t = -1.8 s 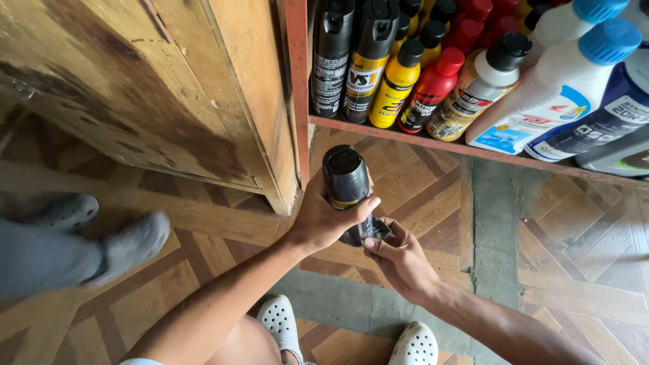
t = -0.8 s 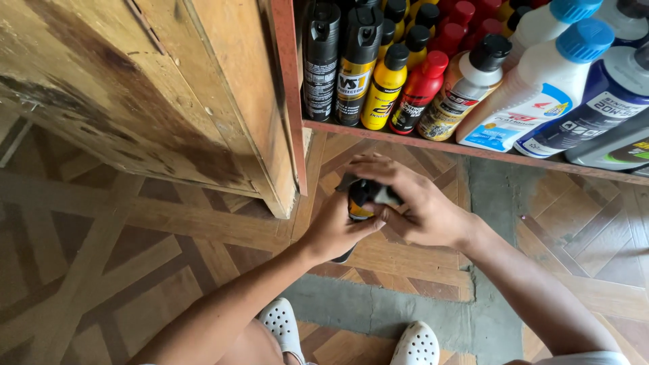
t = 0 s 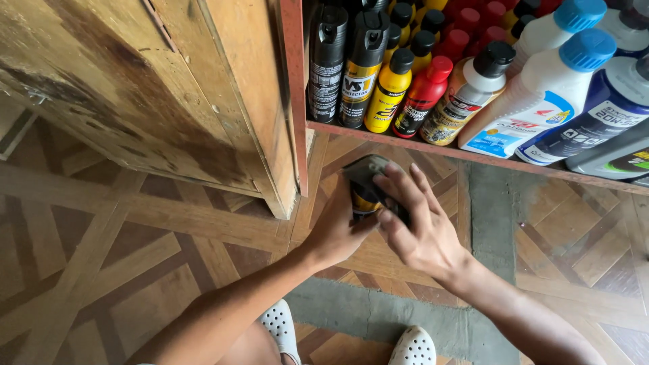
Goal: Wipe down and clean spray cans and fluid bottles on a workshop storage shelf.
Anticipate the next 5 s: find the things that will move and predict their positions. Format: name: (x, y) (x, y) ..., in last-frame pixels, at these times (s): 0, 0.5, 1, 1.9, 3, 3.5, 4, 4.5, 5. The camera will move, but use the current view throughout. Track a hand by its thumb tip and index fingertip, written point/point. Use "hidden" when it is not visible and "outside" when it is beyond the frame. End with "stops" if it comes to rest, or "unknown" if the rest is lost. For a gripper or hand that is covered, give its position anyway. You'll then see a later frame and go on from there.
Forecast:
black and yellow VS1 spray can: (365, 201) (364, 221) (363, 215) (431, 46) outside outside hidden hidden hidden
dark grey wiping cloth: (377, 182) (426, 187) (401, 215) (521, 13) hidden hidden hidden hidden hidden
left hand: (384, 217)/(372, 184) (385, 234)/(380, 205) (380, 225)/(363, 180) (454, 101)/outside outside outside outside (307, 29)/outside (317, 50)/outside
right hand: (386, 224)/(376, 213) (436, 167)/(448, 152) (385, 219)/(393, 181) (473, 70)/outside unknown

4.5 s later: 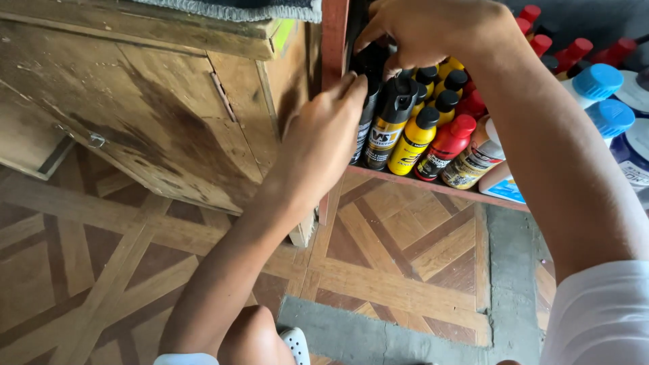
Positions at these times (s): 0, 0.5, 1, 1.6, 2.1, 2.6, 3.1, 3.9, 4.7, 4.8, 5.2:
black and yellow VS1 spray can: hidden hidden hidden (372, 42) (370, 33) outside (541, 86) (412, 240) (392, 249) (399, 258) (392, 245)
left hand: (352, 104)/(362, 74) (357, 117)/(362, 76) (357, 108)/(365, 95) (377, 85)/(372, 75) (369, 94)/(370, 74) (373, 98)/(377, 79) (441, 179)/(396, 113) (402, 242)/(415, 226) (380, 240)/(405, 242) (386, 245)/(410, 244) (383, 238)/(404, 230)
right hand: (387, 76)/(360, 46) (394, 71)/(358, 42) (407, 36)/(374, 8) (403, 35)/(362, 26) (391, 31)/(358, 17) outside (645, 95)/(633, 102) (409, 286)/(392, 242) (392, 324)/(372, 268) (402, 297)/(393, 233) (401, 346)/(377, 291)

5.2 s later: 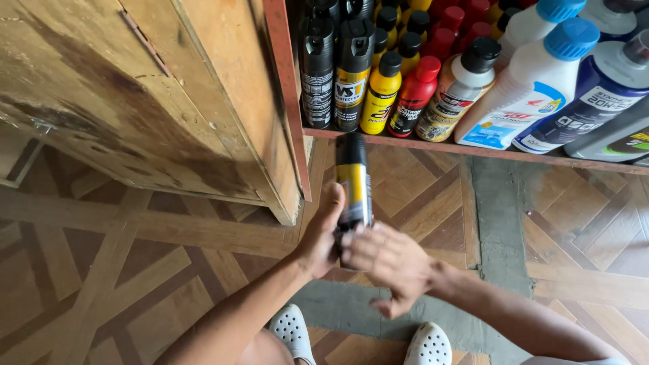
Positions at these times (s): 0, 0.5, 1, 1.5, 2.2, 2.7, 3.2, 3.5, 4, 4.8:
black and yellow VS1 spray can: (354, 200) (357, 205) (359, 205) (361, 198) (360, 200) (357, 203) (331, 198) stops
dark grey wiping cloth: hidden hidden (371, 229) (374, 232) (377, 177) (380, 239) (363, 253) (350, 271) (368, 248) (393, 209)
left hand: (341, 191)/(368, 185) (345, 181)/(368, 189) (351, 187)/(368, 182) (355, 195)/(369, 180) (355, 187)/(369, 182) (374, 192)/(365, 185) (342, 198)/(342, 174) (350, 210)/(342, 175) (353, 203)/(336, 177) (356, 203)/(342, 178)
right hand: (373, 300)/(345, 249) (367, 290)/(346, 234) (369, 279)/(351, 222) (376, 279)/(361, 218) (369, 269)/(369, 181) (374, 271)/(372, 173) (356, 254)/(346, 205) (352, 244)/(343, 217) (362, 233)/(373, 206) (398, 209)/(410, 172)

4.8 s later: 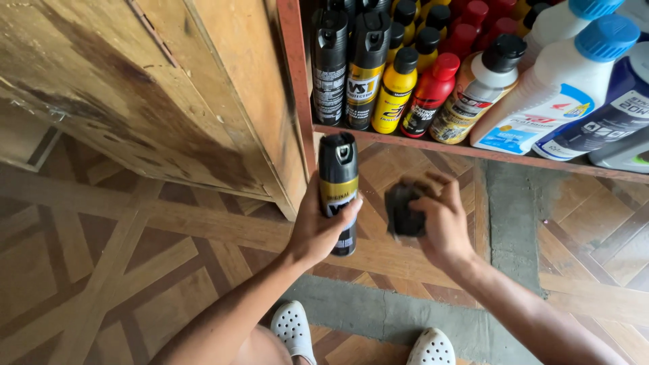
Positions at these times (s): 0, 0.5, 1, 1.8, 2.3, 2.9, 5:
black and yellow VS1 spray can: (339, 196) (378, 232) (378, 229) (377, 218) (374, 207) (369, 210) hidden
dark grey wiping cloth: (405, 210) (365, 191) (405, 166) (437, 185) (426, 180) (399, 173) hidden
left hand: (367, 203)/(353, 175) (395, 245)/(396, 228) (399, 252)/(388, 218) (397, 244)/(388, 216) (391, 232)/(381, 204) (389, 233)/(382, 203) outside
right hand: (410, 210)/(425, 172) (384, 221)/(416, 138) (374, 237)/(368, 200) (411, 199)/(449, 167) (419, 188)/(449, 147) (391, 221)/(396, 193) unknown

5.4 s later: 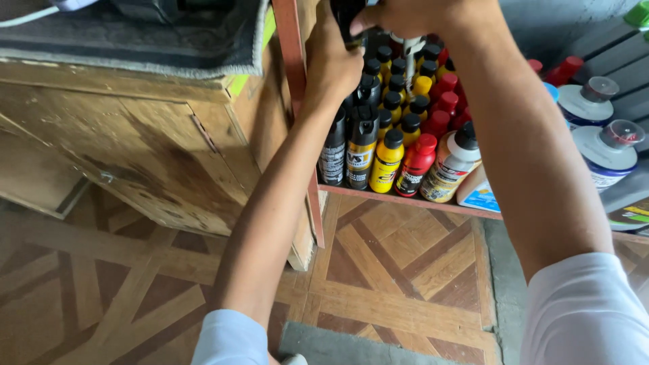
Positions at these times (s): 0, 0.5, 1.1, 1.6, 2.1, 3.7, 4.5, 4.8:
black and yellow VS1 spray can: (350, 25) (343, 54) hidden hidden hidden hidden hidden hidden
black and yellow VS1 spray can: hidden hidden hidden hidden hidden (486, 60) (514, 243) (443, 226)
dark grey wiping cloth: (410, 56) (396, 78) (392, 79) (379, 62) (389, 58) hidden (594, 187) (435, 198)
left hand: (356, 51)/outside (351, 71)/(329, 49) (313, 6)/(330, 35) outside/(342, 28) (323, 4)/(346, 32) (503, 59)/(502, 28) (525, 240)/(528, 204) (434, 234)/(434, 199)
right hand: (353, 25)/(358, 9) (364, 54)/(332, 41) (362, 67)/(355, 67) (351, 43)/(357, 37) (360, 35)/(350, 26) (626, 52)/outside (621, 213)/outside (433, 239)/(421, 200)

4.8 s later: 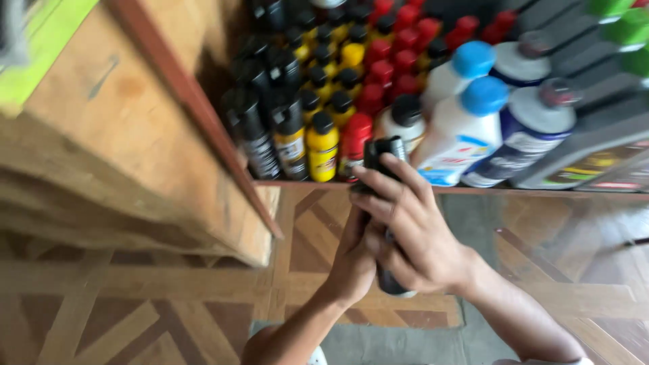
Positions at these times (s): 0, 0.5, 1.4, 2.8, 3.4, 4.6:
black and yellow VS1 spray can: (390, 218) (378, 226) (367, 236) (379, 233) (387, 224) (400, 240)
dark grey wiping cloth: (373, 193) (371, 211) (384, 279) (403, 280) (407, 248) (431, 292)
left hand: (381, 228)/(381, 188) (392, 230)/(381, 189) (354, 232)/(373, 224) (393, 246)/(385, 221) (394, 239)/(396, 216) (406, 250)/(401, 217)
right hand: (375, 239)/(357, 197) (404, 258)/(405, 198) (392, 342)/(389, 269) (399, 340)/(403, 268) (403, 305)/(414, 228) (421, 330)/(435, 236)

